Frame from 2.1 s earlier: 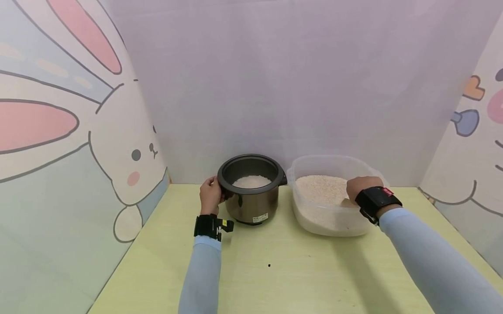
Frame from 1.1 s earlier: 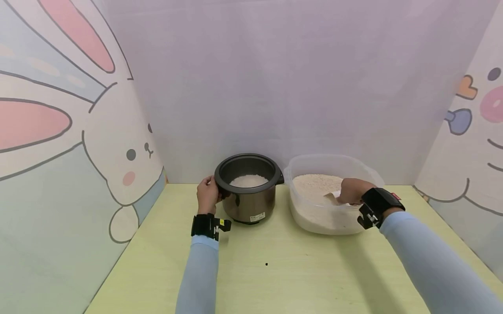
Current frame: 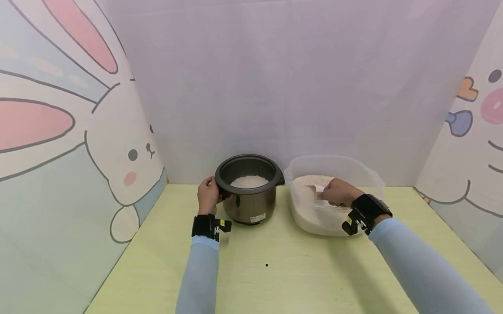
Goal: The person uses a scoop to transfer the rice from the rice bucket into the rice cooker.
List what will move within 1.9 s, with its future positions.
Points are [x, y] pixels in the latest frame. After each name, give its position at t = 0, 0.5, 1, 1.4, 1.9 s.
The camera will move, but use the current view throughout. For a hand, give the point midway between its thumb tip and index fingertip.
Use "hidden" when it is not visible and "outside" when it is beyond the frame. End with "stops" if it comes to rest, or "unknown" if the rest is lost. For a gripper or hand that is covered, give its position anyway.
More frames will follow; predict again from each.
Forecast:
white plastic rice scoop: [315, 192] [311, 190] [308, 188] [309, 181] hidden
right hand: [328, 197] [324, 196] [323, 194] [323, 186] unknown

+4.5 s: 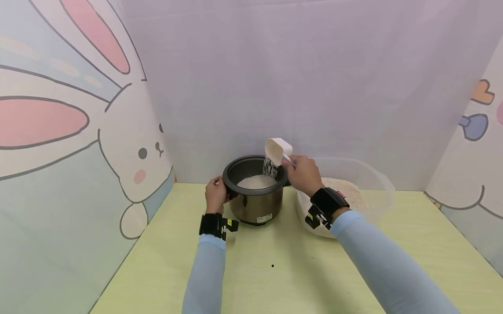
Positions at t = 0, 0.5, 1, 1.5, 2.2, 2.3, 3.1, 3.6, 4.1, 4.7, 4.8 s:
white plastic rice scoop: [279, 151] [269, 155] [266, 154] [263, 156] [277, 147] [283, 146] [334, 166] [353, 184] [345, 191] [338, 196] [338, 196]
right hand: [287, 167] [279, 170] [277, 170] [277, 171] [290, 163] [295, 162] [345, 182] [361, 196] [357, 201] [349, 201] [348, 201]

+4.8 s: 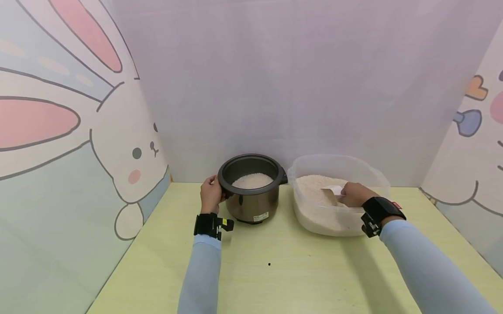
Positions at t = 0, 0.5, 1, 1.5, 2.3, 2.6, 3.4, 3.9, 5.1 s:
white plastic rice scoop: [334, 194] [330, 195] [326, 195] [322, 193] [319, 180] [323, 174] [310, 155] [287, 151] [259, 160]
right hand: [344, 199] [341, 201] [334, 201] [334, 196] [338, 185] [339, 179] [321, 161] [297, 160] [270, 173]

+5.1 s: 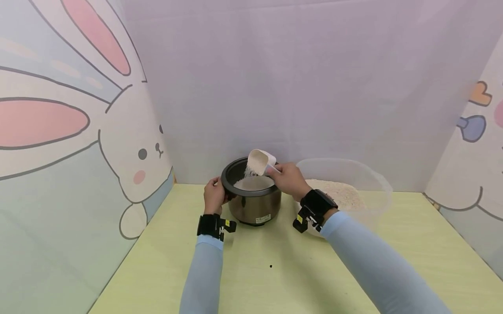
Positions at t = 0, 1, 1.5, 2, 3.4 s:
white plastic rice scoop: [262, 162] [269, 158] [271, 158] [270, 159] [332, 163]
right hand: [273, 175] [279, 176] [282, 176] [282, 175] [339, 178]

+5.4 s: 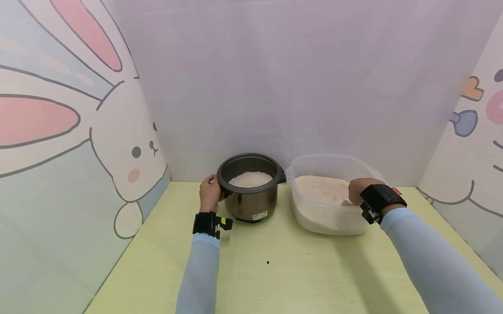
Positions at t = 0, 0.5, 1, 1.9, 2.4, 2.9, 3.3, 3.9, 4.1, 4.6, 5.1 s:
white plastic rice scoop: hidden hidden [333, 198] [323, 195] [316, 189] [316, 183] [318, 180] [323, 169] [324, 164] [307, 150] [281, 151]

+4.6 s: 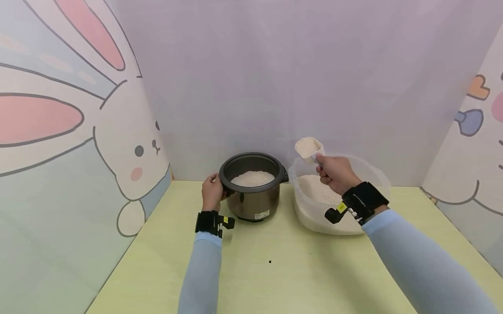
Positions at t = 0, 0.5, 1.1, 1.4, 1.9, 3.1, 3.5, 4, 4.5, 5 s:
white plastic rice scoop: [310, 149] [283, 150] [277, 150] [272, 152] [269, 157] [268, 156] [267, 157] [275, 155] [302, 148] [321, 159]
right hand: [318, 158] [294, 161] [288, 164] [282, 166] [276, 170] [278, 171] [279, 171] [287, 170] [311, 166] [329, 175]

